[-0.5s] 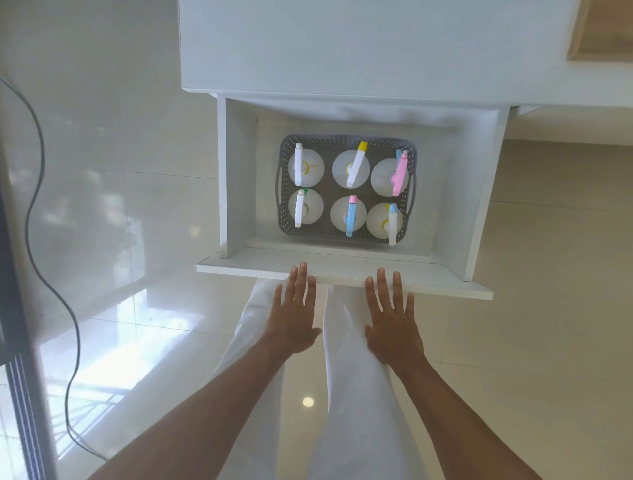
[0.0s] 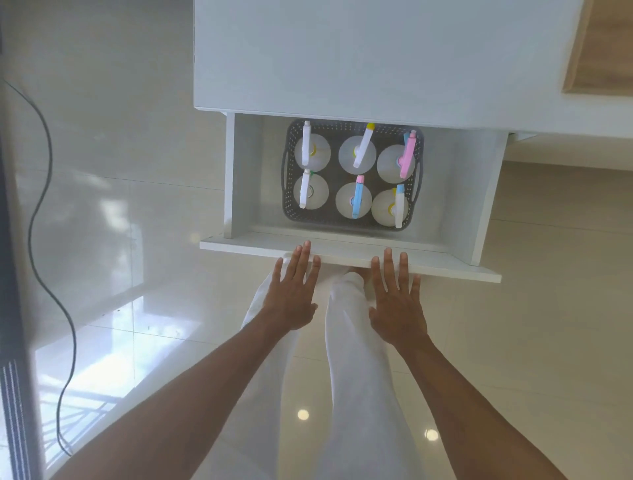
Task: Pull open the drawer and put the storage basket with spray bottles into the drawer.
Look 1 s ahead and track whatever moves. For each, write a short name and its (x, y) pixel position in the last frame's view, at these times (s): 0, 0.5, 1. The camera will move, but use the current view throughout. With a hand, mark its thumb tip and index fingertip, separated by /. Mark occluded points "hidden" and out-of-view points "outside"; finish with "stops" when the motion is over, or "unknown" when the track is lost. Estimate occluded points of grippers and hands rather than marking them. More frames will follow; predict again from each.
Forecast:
white drawer: (351, 249) (357, 201) (365, 148)
left hand: (318, 300)/(314, 253) (332, 250)/(320, 200) (338, 202)/(324, 144)
right hand: (379, 307)/(381, 257) (381, 243)/(388, 201) (390, 196)/(397, 142)

